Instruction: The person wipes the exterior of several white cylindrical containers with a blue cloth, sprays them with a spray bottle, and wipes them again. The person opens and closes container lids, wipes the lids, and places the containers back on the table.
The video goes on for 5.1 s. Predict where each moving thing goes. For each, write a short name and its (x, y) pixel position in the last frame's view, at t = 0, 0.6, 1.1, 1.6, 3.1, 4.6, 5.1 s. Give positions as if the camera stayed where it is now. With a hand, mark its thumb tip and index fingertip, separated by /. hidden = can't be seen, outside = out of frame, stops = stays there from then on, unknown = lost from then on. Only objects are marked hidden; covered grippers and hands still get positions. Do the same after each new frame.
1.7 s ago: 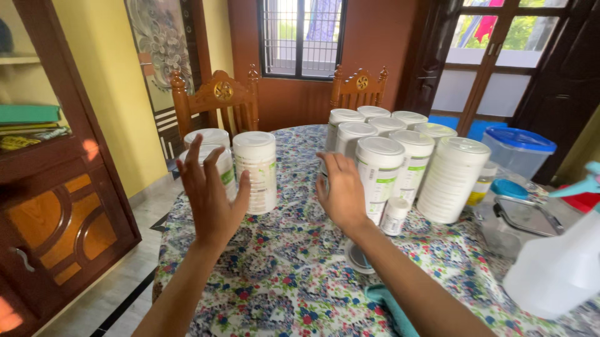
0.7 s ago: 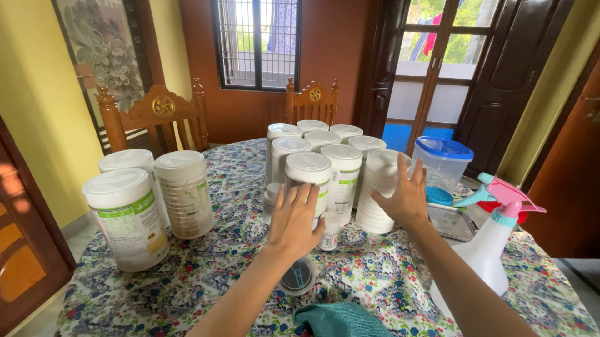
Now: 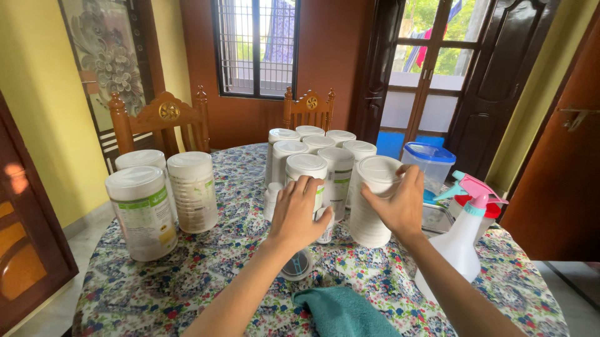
white ribbed canister: (374, 204) (298, 299) outside outside outside (314, 317) (314, 317)
white round canister lid: (381, 169) (309, 240) (316, 295) (299, 281) (302, 290) (380, 284) (380, 284)
left hand: (330, 211)/(321, 185) (310, 320)/(278, 237) outside/(289, 285) outside/(293, 309) outside/(294, 307) (389, 238)/(373, 220) (467, 209)/(431, 181)
right hand: (364, 187)/(399, 174) (300, 269)/(337, 235) (305, 331)/(342, 286) (269, 306)/(299, 249) (263, 327)/(277, 260) (433, 244)/(432, 237) (492, 214)/(512, 205)

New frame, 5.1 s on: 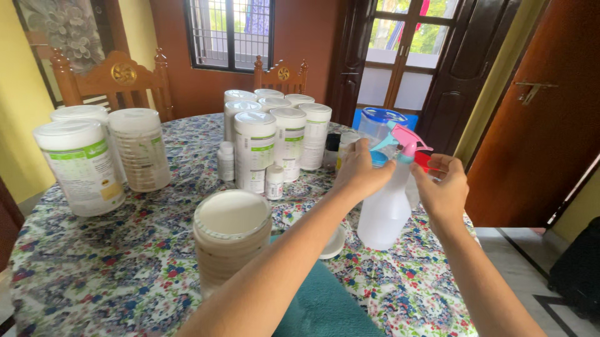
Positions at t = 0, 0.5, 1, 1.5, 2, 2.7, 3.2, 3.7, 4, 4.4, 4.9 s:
white ribbed canister: (234, 249) (234, 249) (234, 249) (234, 249) (228, 280) (240, 254) (245, 254) (239, 249) (242, 252) (245, 253) (238, 252)
spray bottle with pink head: (389, 197) (389, 197) (406, 214) (387, 265) outside outside outside outside outside outside outside
left hand: (392, 163)/(365, 138) (387, 147)/(382, 140) (399, 132)/(400, 135) (375, 143)/(372, 132) (212, 245)/(215, 210) (229, 287)/(215, 246) (212, 270)/(230, 250) (198, 258)/(224, 250) (203, 261)/(230, 253) (203, 262)/(227, 262) (195, 258)/(229, 253)
right hand: (413, 166)/(433, 159) (401, 167)/(410, 161) (410, 155)/(409, 152) (376, 187)/(367, 168) (300, 254)/(302, 230) (305, 301)/(285, 280) (302, 287)/(282, 274) (302, 277)/(281, 266) (300, 285)/(277, 274) (301, 281)/(285, 269) (295, 276)/(280, 262)

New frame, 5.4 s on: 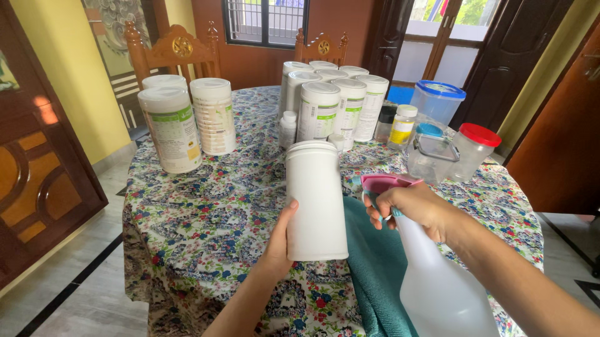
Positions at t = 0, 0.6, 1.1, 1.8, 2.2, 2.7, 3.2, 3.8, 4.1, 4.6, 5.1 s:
white ribbed canister: (316, 202) (311, 201) (304, 198) (294, 195) (301, 196) stops
spray bottle with pink head: (435, 273) (434, 268) (433, 270) (438, 256) (429, 219) (445, 186) (456, 161) (446, 167) (443, 161) stops
left hand: (293, 204)/(306, 206) (286, 200)/(305, 202) (282, 199)/(303, 199) (302, 212)/(269, 183) (313, 196)/(262, 159) (468, 243)/(421, 162) (479, 206)/(443, 152) (450, 196)/(433, 154) (431, 182)/(427, 160) (428, 173)/(432, 169) (374, 166)/(376, 143)
right hand: (382, 215)/(366, 205) (382, 205)/(366, 197) (377, 206)/(362, 201) (394, 192)/(375, 175) (422, 146)/(403, 130) (463, 118)/(457, 92) (452, 183)/(453, 154) (439, 186)/(450, 160) (447, 185)/(465, 167) (435, 179)/(432, 172) (338, 219)/(343, 205)

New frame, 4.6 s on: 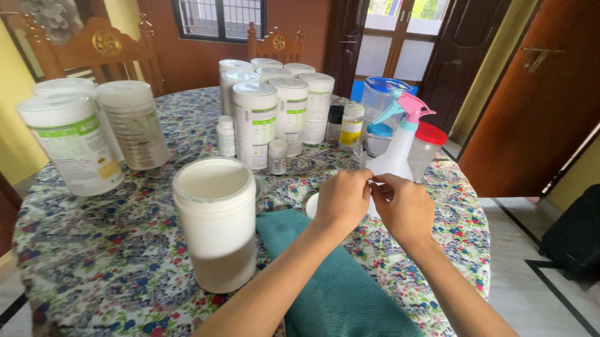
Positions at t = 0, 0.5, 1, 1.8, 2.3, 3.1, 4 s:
white ribbed canister: (218, 226) (218, 226) (219, 229) (248, 233) (243, 238) (247, 239) (246, 234)
teal cloth: (339, 286) (339, 286) (358, 318) (320, 323) (315, 310) (304, 318) (300, 316)
left hand: (367, 184)/(371, 179) (281, 195)/(278, 168) (229, 279)/(173, 213) (219, 244)/(242, 233) (216, 245)/(241, 230) (224, 246)/(239, 232) (221, 245)/(236, 232)
right hand: (375, 189)/(372, 181) (270, 244)/(277, 226) (280, 236)/(289, 225) (231, 317)/(225, 267) (237, 226)/(235, 189) (240, 221)/(248, 183) (237, 251)/(249, 210)

